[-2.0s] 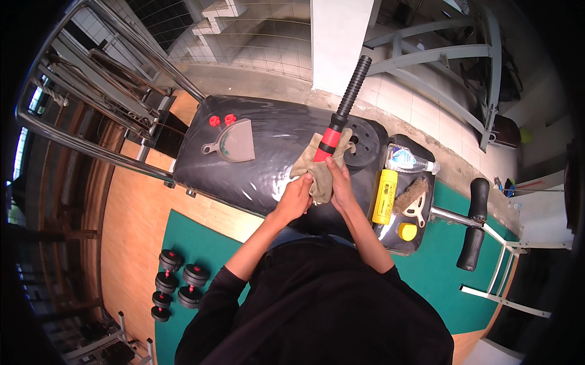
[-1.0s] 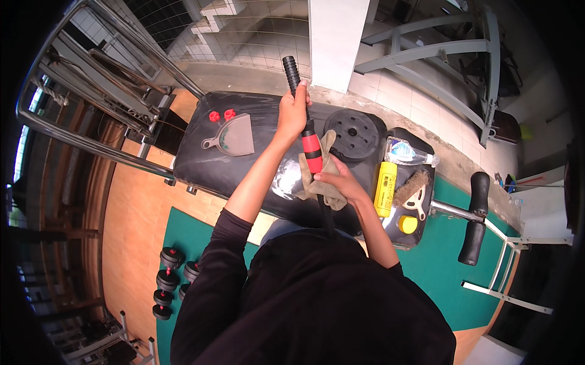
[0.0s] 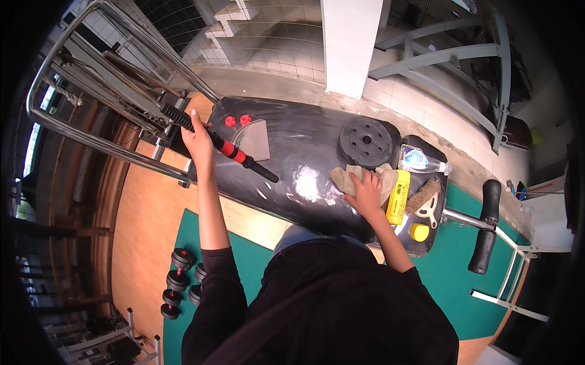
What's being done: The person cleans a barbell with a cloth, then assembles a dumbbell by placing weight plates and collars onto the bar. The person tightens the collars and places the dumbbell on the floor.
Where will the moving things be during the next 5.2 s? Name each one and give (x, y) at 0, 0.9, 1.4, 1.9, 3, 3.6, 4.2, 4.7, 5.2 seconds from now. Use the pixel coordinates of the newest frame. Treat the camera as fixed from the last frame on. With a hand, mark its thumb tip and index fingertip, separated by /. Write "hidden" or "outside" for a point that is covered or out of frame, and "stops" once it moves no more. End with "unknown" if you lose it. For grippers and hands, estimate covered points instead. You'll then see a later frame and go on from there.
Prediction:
black threaded dumbbell bar with red grip: (234, 152) (269, 188) (284, 162) (308, 143) (331, 158) (327, 161) (319, 147) (371, 91) (377, 103)
left hand: (192, 110)/(198, 117) (231, 162)/(238, 169) (235, 165)/(228, 148) (241, 157)/(237, 138) (267, 162)/(269, 148) (310, 184)/(315, 169) (322, 162)/(317, 160) (365, 107)/(361, 86) (371, 117)/(368, 97)
right hand: (346, 197)/(353, 175) (302, 216)/(309, 218) (309, 192)/(319, 200) (314, 185)/(325, 183) (327, 197)/(337, 200) (323, 205)/(340, 203) (423, 220)/(426, 222) (447, 212)/(448, 212) (446, 222)/(447, 223)

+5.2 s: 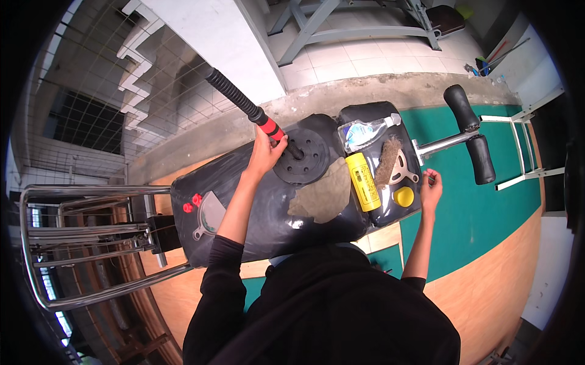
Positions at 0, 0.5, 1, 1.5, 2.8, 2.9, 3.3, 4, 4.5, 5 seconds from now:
black threaded dumbbell bar with red grip: (274, 132) (289, 147) (300, 123) (300, 121) (300, 121) (300, 121) (300, 121) (300, 121) (300, 121) (303, 125)
small gray dustpan: (211, 214) (211, 214) (211, 214) (211, 214) hidden hidden hidden (222, 206) stops
white-handled hand brush: (395, 165) (395, 165) (395, 165) (399, 157) (192, 228) (199, 219) (212, 214) (211, 217) stops
left hand: (286, 136)/(271, 119) (300, 148)/(290, 135) (311, 134)/(302, 120) (298, 150)/(286, 136) (211, 223)/(213, 217) (211, 217)/(213, 210) (217, 217)/(212, 205) (207, 224)/(204, 218) (229, 204)/(227, 199) (313, 127)/(304, 115)
right hand: (425, 171)/(427, 169) (406, 165)/(408, 163) (413, 178)/(417, 166) (418, 172)/(421, 163) (216, 232)/(214, 218) (222, 218)/(229, 205) (236, 213)/(247, 205) (236, 218)/(253, 210) (299, 202)/(307, 198) (327, 192)/(332, 185)

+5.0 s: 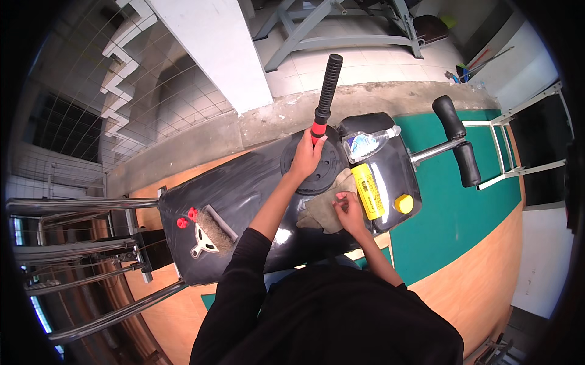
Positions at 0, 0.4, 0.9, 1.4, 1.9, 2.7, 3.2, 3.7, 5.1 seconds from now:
black threaded dumbbell bar with red grip: (317, 136) (271, 141) (228, 253) (230, 261) (233, 271) (250, 256) (248, 257) (250, 255) (242, 258)
black round weight plate: (315, 167) (315, 167) (310, 159) (293, 176) (277, 202) (262, 231) (264, 232) (263, 231) (259, 232)
red screw collar: (193, 214) (193, 214) (193, 214) (193, 214) (193, 214) (193, 214) (193, 214) (200, 212) (283, 198)
left hand: (325, 138)/(314, 125) (279, 140)/(275, 132) (227, 247)/(234, 255) (234, 253)/(240, 261) (238, 263)/(243, 268) (247, 245)/(255, 257) (246, 246)/(255, 258) (249, 244)/(259, 252) (238, 245)/(243, 257)
right hand: (334, 202)/(338, 195) (322, 200)/(329, 186) (302, 190)/(308, 152) (299, 163)/(301, 168) (285, 195)/(284, 192) (278, 249)/(269, 227) (252, 222)/(249, 207) (206, 212)/(200, 204) (283, 185)/(276, 187)

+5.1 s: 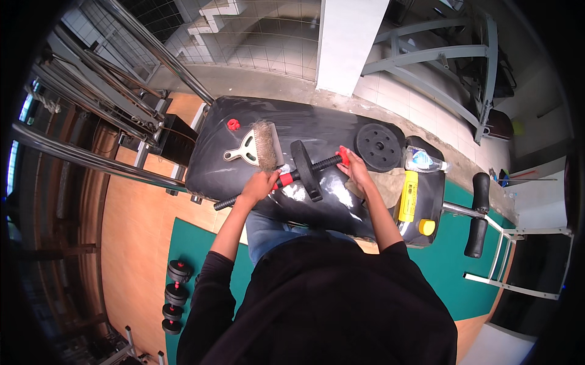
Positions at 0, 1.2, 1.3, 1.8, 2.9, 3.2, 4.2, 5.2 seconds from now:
red screw collar: (344, 156) (345, 161) (344, 160) (343, 161) (339, 166) (337, 166) (331, 168) (324, 167)
left hand: (279, 170)/(270, 187) (279, 172)/(269, 188) (279, 171)/(269, 187) (279, 170)/(269, 182) (277, 167)/(266, 182) (277, 167)/(266, 182) (278, 168)/(271, 178) (278, 166)/(272, 173)
right hand: (348, 148)/(338, 148) (370, 158)/(357, 161) (370, 158)/(357, 160) (346, 160)/(341, 157) (366, 148)/(352, 159) (364, 146)/(347, 162) (330, 179)/(328, 160) (339, 172)/(330, 140)

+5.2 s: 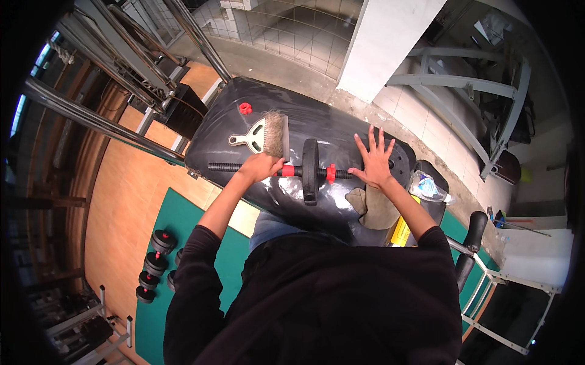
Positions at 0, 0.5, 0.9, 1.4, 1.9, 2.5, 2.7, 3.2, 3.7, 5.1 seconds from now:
black round weight plate: (311, 172) (310, 172) (312, 171) (318, 170) (323, 173) (310, 174) (310, 174) (313, 173) (316, 174) (310, 180)
red screw collar: (331, 173) (325, 173) (324, 173) (329, 171) (337, 172) (323, 176) (323, 174) (324, 175) (326, 176) (322, 181)
right hand: (344, 181)/(343, 147) (340, 189)/(332, 158) (336, 192)/(326, 160) (321, 200)/(322, 149) (336, 176)/(335, 172) (324, 175)/(324, 165) (326, 182)/(325, 168) (328, 174)/(326, 175) (327, 173)/(327, 167) (326, 191)/(326, 170)

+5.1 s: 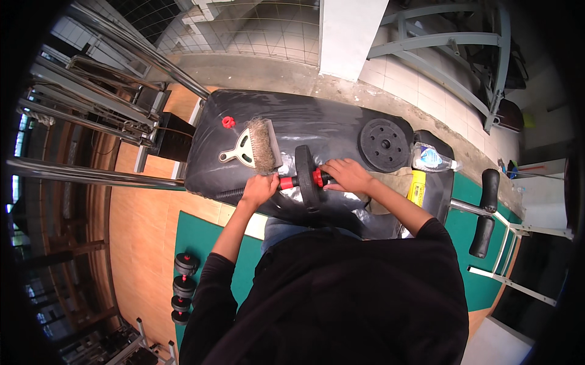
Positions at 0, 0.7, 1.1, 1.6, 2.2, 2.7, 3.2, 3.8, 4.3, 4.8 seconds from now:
black threaded dumbbell bar with red grip: (279, 184) (279, 184) (280, 187) (288, 184) (302, 137) (295, 137) (305, 140) (313, 137) (329, 144) (333, 158)
black round weight plate: (307, 179) (306, 176) (307, 181) (309, 166) (312, 123) (310, 122) (314, 122) (316, 122) (316, 129) (315, 137)
black round weight plate: (384, 144) (384, 144) (384, 144) (384, 144) (384, 144) (384, 144) (384, 144) (384, 143) (396, 184) (383, 227)
red screw collar: (318, 178) (317, 176) (318, 180) (320, 159) hidden hidden hidden hidden hidden hidden
left hand: (278, 176)/(273, 183) (276, 177)/(270, 186) (276, 177)/(270, 187) (284, 172)/(280, 192) (311, 124)/(309, 136) (297, 120)/(305, 137) (307, 123)/(313, 139) (322, 132)/(319, 141) (338, 139)/(339, 145) (344, 154)/(336, 158)
right hand: (325, 188)/(320, 167) (321, 185)/(318, 165) (320, 186)/(319, 168) (332, 154)/(344, 140) (336, 172)/(337, 171) (337, 179)/(337, 179) (340, 176)/(340, 174) (361, 155)/(383, 139) (415, 189)/(405, 179) (396, 229)/(390, 226)

